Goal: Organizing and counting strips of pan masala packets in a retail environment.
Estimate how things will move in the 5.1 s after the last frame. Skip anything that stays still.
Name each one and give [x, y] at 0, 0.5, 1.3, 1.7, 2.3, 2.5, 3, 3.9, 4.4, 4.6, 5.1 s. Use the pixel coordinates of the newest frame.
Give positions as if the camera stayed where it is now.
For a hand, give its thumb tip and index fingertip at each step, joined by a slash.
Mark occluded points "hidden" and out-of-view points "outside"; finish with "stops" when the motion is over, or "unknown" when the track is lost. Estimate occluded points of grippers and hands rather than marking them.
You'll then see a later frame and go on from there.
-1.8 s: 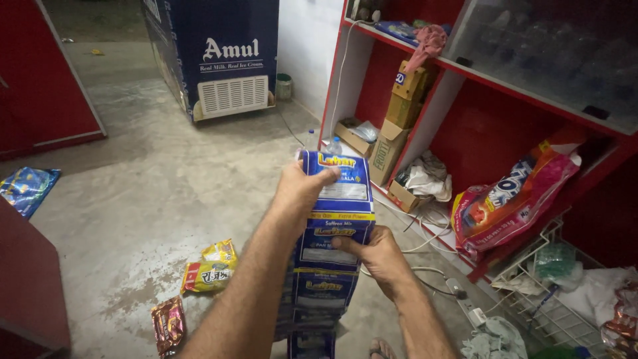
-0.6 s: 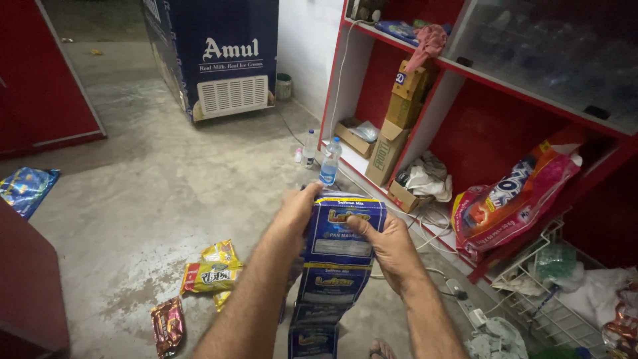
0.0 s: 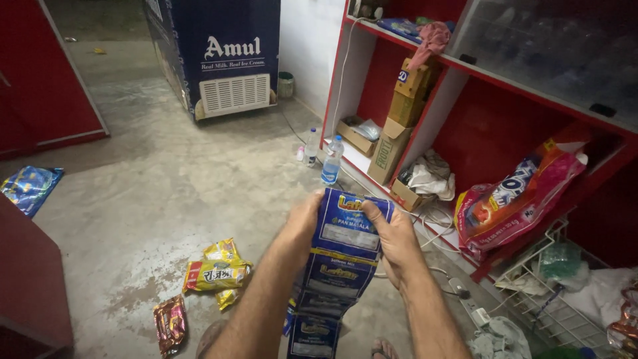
strip of blue Lahar pan masala packets: [342, 254] [351, 240] [329, 247] [330, 253] [330, 236] [331, 237] [328, 243] [351, 267] [355, 268] [357, 268] [346, 252]
left hand: [321, 190]/[341, 207] [356, 243]/[357, 242] [341, 213]/[339, 205] [340, 209]/[337, 204] [334, 191]/[330, 187] [328, 184]/[326, 181] [327, 180]/[325, 176] [320, 206]/[325, 219] [333, 218]/[340, 223] [334, 219]/[340, 229] [333, 218]/[340, 230]
right hand: [367, 204]/[358, 208] [384, 176]/[376, 184] [365, 211]/[340, 213] [325, 264]/[328, 242] [335, 252]/[341, 238] [332, 248]/[345, 234] [330, 252]/[337, 243] [359, 218]/[353, 222] [368, 214]/[358, 221] [373, 213]/[365, 220] [357, 217]/[349, 219]

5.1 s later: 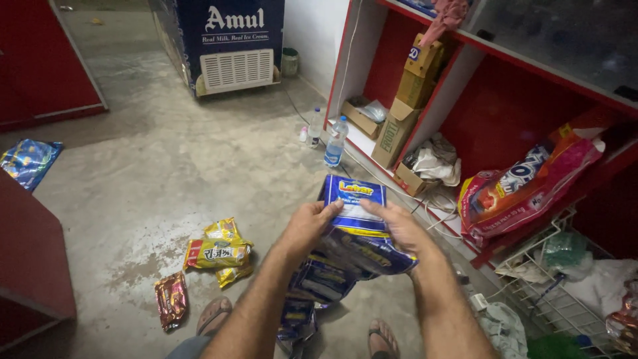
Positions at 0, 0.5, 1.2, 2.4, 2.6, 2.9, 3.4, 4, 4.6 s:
strip of blue Lahar pan masala packets: [351, 237] [353, 228] [339, 241] [349, 243] [361, 226] [363, 221] [334, 233] [343, 252] [357, 239]
left hand: [339, 202]/[345, 215] [347, 220]/[354, 229] [341, 199]/[340, 198] [345, 198]/[348, 213] [362, 232]/[361, 232] [357, 232]/[356, 228] [333, 184]/[332, 183] [327, 199]/[343, 216] [345, 252]/[345, 245]
right hand: [365, 202]/[356, 203] [365, 199]/[365, 190] [358, 202]/[350, 203] [368, 198]/[363, 199] [384, 179]/[379, 178] [387, 177]/[380, 176] [340, 235]/[337, 225] [360, 216]/[358, 215] [370, 214]/[376, 201]

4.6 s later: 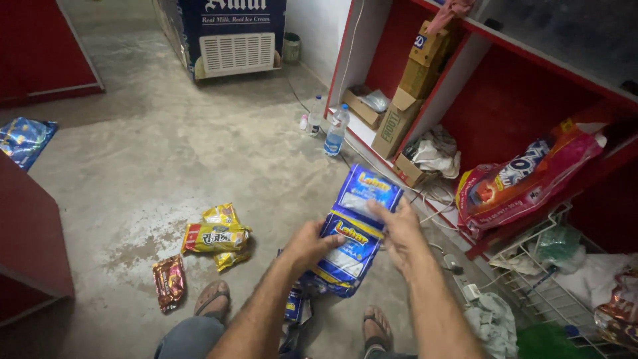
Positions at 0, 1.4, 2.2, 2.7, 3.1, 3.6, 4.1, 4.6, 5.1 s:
strip of blue Lahar pan masala packets: [356, 227] [338, 241] [341, 243] [346, 248] [344, 250] [343, 247] [339, 251] [337, 254] [344, 258]
left hand: [343, 240]/[344, 233] [334, 208]/[315, 189] [330, 202]/[321, 197] [333, 203]/[325, 202] [333, 206]/[320, 203] [328, 201]/[316, 200] [326, 206]/[320, 209] [326, 208]/[317, 211] [337, 219]/[333, 221]
right hand: [370, 202]/[377, 190] [350, 221]/[344, 227] [359, 213]/[353, 221] [361, 212]/[353, 216] [353, 215]/[348, 219] [358, 211]/[350, 218] [347, 215]/[341, 219] [348, 218]/[341, 221] [361, 222]/[353, 224]

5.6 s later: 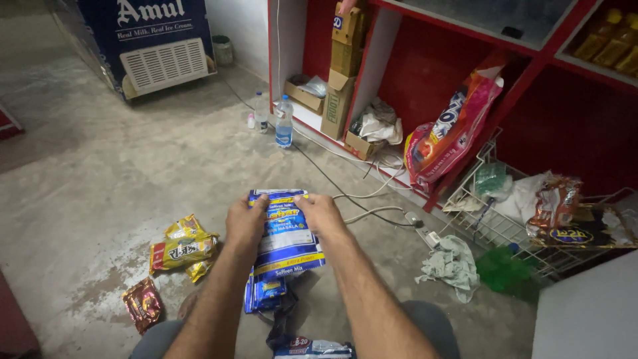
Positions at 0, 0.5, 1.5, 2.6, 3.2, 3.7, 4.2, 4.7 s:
strip of blue Lahar pan masala packets: [285, 233] [283, 230] [303, 257] [299, 265] [310, 271] [302, 265] [304, 259] [300, 233]
left hand: [265, 197]/[264, 199] [261, 192]/[261, 193] [276, 225]/[284, 228] [277, 241]/[274, 251] [304, 251]/[306, 247] [292, 242]/[279, 236] [288, 246]/[280, 235] [282, 229]/[285, 221]
right hand: [295, 197]/[290, 204] [297, 199]/[296, 208] [295, 218]/[322, 210] [286, 233]/[297, 243] [285, 239]/[304, 239] [281, 242]/[297, 236] [282, 228]/[289, 221] [298, 205]/[295, 203]

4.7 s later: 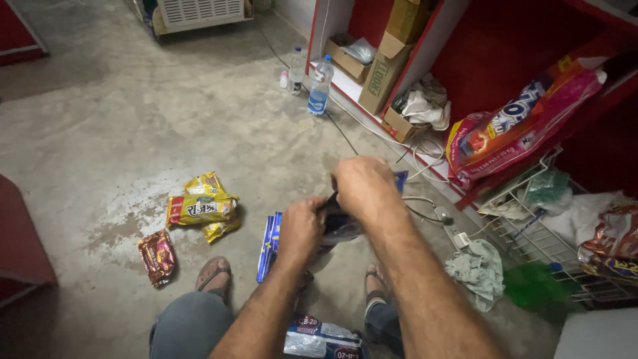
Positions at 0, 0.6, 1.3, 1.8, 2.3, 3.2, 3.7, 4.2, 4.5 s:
strip of blue Lahar pan masala packets: [344, 219] [321, 214] [335, 238] [323, 209] [327, 239] [307, 184] [300, 189] [307, 197] [305, 195]
left hand: [325, 212]/[328, 203] [296, 196]/[304, 210] [317, 196]/[321, 174] [298, 168]/[298, 186] [311, 178]/[322, 183] [297, 165]/[303, 171] [297, 165]/[297, 166] [303, 171]/[305, 177] [294, 162]/[300, 176]
right hand: [348, 190]/[344, 186] [331, 204]/[327, 200] [326, 198]/[345, 168] [335, 174]/[357, 179] [341, 183]/[341, 176] [313, 166]/[309, 162] [310, 166]/[307, 162] [318, 167]/[311, 170] [317, 171]/[310, 174]

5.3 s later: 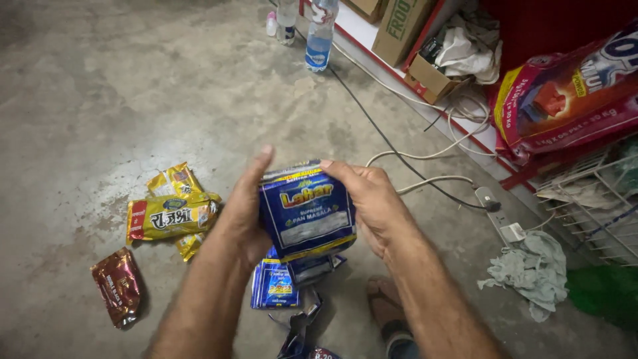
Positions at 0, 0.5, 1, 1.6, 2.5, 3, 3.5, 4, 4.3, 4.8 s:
strip of blue Lahar pan masala packets: [307, 214] [299, 186] [297, 198] [308, 204] [312, 227] [305, 228] [309, 223] [312, 228] [313, 230] [319, 227]
left hand: [273, 149]/[311, 172] [298, 167]/[296, 168] [293, 169]/[296, 174] [280, 162]/[300, 175] [294, 182]/[306, 189] [293, 185]/[299, 192] [301, 180]/[300, 185] [300, 172]/[305, 189] stops
right hand: [327, 164]/[311, 177] [310, 177]/[305, 173] [323, 166]/[311, 169] [329, 165]/[319, 165] [335, 173]/[317, 188] [329, 177]/[314, 194] [326, 191]/[314, 193] [334, 172]/[319, 179] [339, 169]/[322, 179] [323, 179]/[320, 180]

